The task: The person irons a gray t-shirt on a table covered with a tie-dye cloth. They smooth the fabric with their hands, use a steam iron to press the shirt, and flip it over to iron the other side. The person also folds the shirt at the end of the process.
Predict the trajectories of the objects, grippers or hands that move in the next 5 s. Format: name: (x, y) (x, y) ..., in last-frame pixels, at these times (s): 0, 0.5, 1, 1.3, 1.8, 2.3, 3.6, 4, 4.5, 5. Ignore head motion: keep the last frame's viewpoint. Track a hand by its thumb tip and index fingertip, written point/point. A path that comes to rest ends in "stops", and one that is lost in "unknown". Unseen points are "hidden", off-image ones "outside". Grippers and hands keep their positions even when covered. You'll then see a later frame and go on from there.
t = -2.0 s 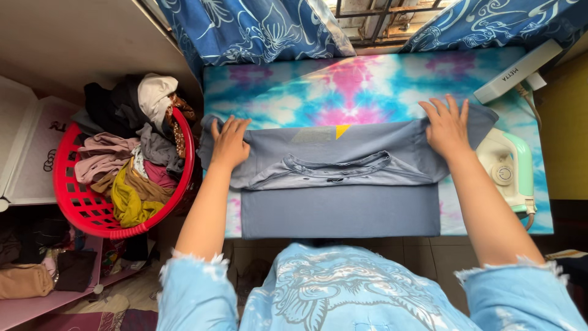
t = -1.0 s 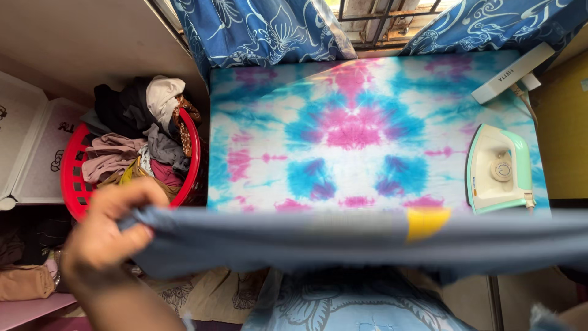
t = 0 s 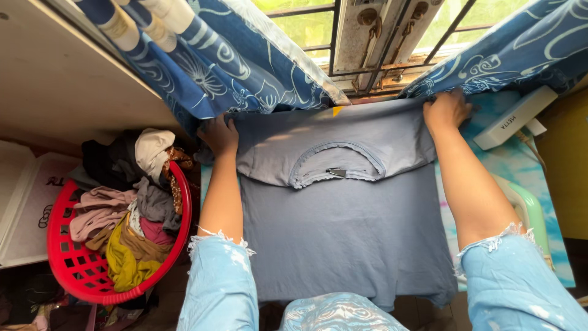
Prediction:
gray t-shirt: (340, 198) (339, 200) (338, 203) (336, 216) (338, 213) (331, 220) stops
mint green and cream iron: (520, 216) (520, 216) (520, 216) (520, 216) (520, 216) (505, 221) (419, 212) (418, 218) (406, 236) (385, 250)
left hand: (231, 120)/(225, 114) (257, 197)/(247, 190) (254, 278)/(244, 282) (246, 284)/(242, 289) (241, 298)/(234, 302) (301, 264)/(296, 242) (271, 247)/(254, 225) (269, 247)/(251, 224) stops
right hand: (428, 103)/(434, 94) (425, 204)/(426, 189) (435, 266)/(452, 275) (453, 274)/(465, 277) (448, 300)/(465, 290) (513, 216)/(529, 192) (424, 207)/(440, 186) (424, 207)/(439, 186) (409, 225)/(416, 203) (387, 243)/(393, 219)

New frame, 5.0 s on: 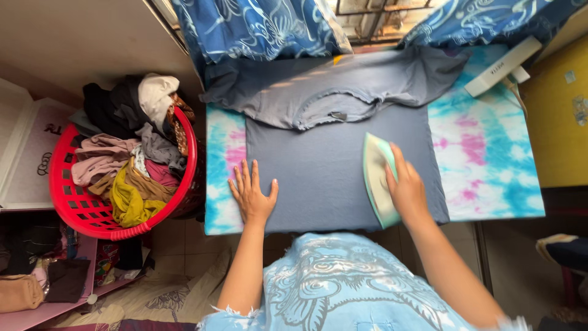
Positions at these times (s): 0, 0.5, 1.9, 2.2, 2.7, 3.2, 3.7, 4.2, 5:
mint green and cream iron: (382, 180) (367, 192) (292, 165) (291, 192) (285, 208) (321, 207) (325, 196) (363, 198) (408, 202)
left hand: (274, 181)/(252, 160) (274, 182)/(252, 161) (249, 181)/(245, 188) (241, 187)/(240, 193) (253, 228)/(243, 235) (253, 231)/(252, 237) (246, 232)/(246, 239) (248, 233)/(245, 240) (286, 187)/(267, 166)
right hand: (386, 167)/(392, 144) (367, 183)/(370, 159) (286, 155)/(273, 136) (280, 190)/(266, 171) (273, 215)/(255, 196) (315, 214)/(293, 199) (326, 200)/(301, 189) (366, 200)/(351, 181) (417, 194)/(430, 167)

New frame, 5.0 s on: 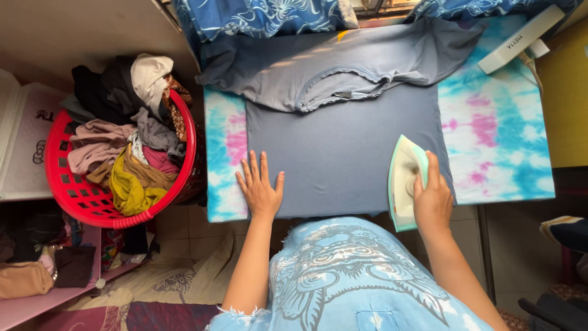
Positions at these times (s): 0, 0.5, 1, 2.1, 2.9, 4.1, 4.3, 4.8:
gray t-shirt: (344, 121) (344, 121) (344, 121) (344, 120) (347, 116) (341, 102) (343, 100) (337, 103)
mint green and cream iron: (408, 184) (411, 162) (424, 155) (509, 119) stops
left hand: (282, 173)/(262, 152) (278, 172)/(257, 152) (275, 172)/(254, 151) (252, 141)/(245, 144) (248, 161)/(251, 147) (238, 51)/(236, 52) (240, 42)/(238, 46) (243, 144)/(228, 146)
right hand: (417, 175)/(430, 147) (418, 155)/(432, 124) (435, 145)/(448, 116) (429, 129)/(443, 121) (454, 122)/(445, 123) (444, 40)/(445, 38) (439, 37)/(443, 31) (432, 138)/(445, 132)

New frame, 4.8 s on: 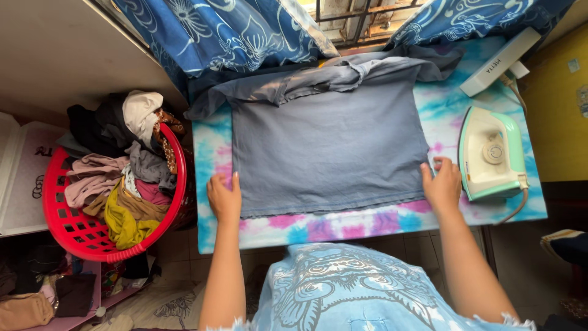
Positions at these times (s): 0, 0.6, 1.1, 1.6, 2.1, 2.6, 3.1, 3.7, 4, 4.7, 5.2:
mint green and cream iron: (492, 154) (492, 154) (492, 154) (492, 154) (492, 157) (303, 175) (280, 163) (262, 162) (263, 170) (247, 178) (253, 196)
left hand: (236, 174)/(222, 176) (250, 201)/(234, 198) (244, 211)/(227, 206) (328, 245)/(336, 225) (282, 196)/(285, 177) (279, 201)/(244, 186) (236, 198)/(229, 200) (236, 202)/(229, 207) (239, 205)/(230, 209) (232, 204)/(230, 215) (232, 208)/(226, 220)
right hand: (424, 166)/(437, 159) (423, 182)/(445, 173) (425, 195)/(445, 181) (448, 182)/(447, 170) (494, 137)/(505, 113) (301, 164)/(297, 140) (270, 150)/(267, 127) (250, 149)/(247, 126) (250, 157)/(246, 135) (226, 169)/(220, 149) (234, 192)/(223, 173)

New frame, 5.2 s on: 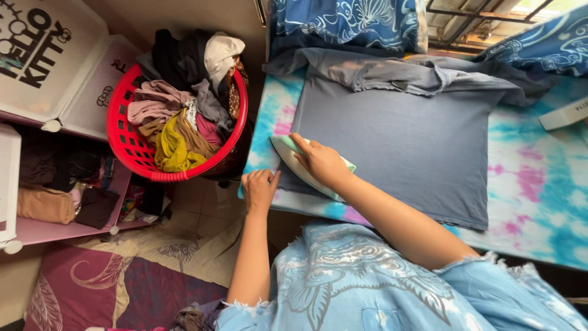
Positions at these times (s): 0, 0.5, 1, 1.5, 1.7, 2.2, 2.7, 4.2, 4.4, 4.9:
mint green and cream iron: (311, 165) (315, 176) (312, 187) (352, 180) (395, 190) (391, 191) (435, 173) (433, 240) (447, 203) (439, 187)
left hand: (279, 172)/(270, 181) (245, 171)/(244, 178) (229, 170)/(231, 180) (285, 182)/(274, 185) (284, 181)/(275, 186) (279, 179)/(270, 185) (278, 181)/(266, 178) (325, 174)/(320, 151) (327, 174)/(319, 150) (326, 171)/(320, 146)
right hand: (295, 155)/(292, 134) (299, 173)/(293, 152) (299, 189)/(290, 168) (343, 178)/(337, 157) (392, 191)/(385, 170) (390, 187)/(393, 162) (440, 159)/(452, 138) (427, 234)/(423, 206) (457, 193)/(467, 170) (449, 175)/(476, 163)

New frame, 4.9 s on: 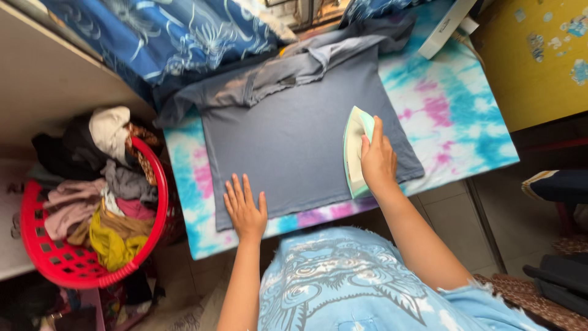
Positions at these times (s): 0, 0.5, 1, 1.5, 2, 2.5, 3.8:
gray t-shirt: (299, 127) (299, 127) (299, 127) (299, 127) (299, 127) (299, 127) (302, 116)
mint green and cream iron: (362, 153) (385, 140) (407, 156) (411, 149) (424, 157) (446, 121) (449, 112)
left hand: (262, 192)/(242, 174) (260, 193)/(242, 175) (259, 193)/(240, 174) (258, 195)/(238, 176) (258, 193)/(238, 175) (257, 184)/(243, 169) (327, 55)/(330, 53)
right hand: (364, 138)/(378, 116) (389, 127)/(401, 106) (413, 144)/(429, 122) (420, 134)/(436, 114) (432, 142)/(451, 123) (452, 103)/(468, 82) (243, 123)/(240, 108)

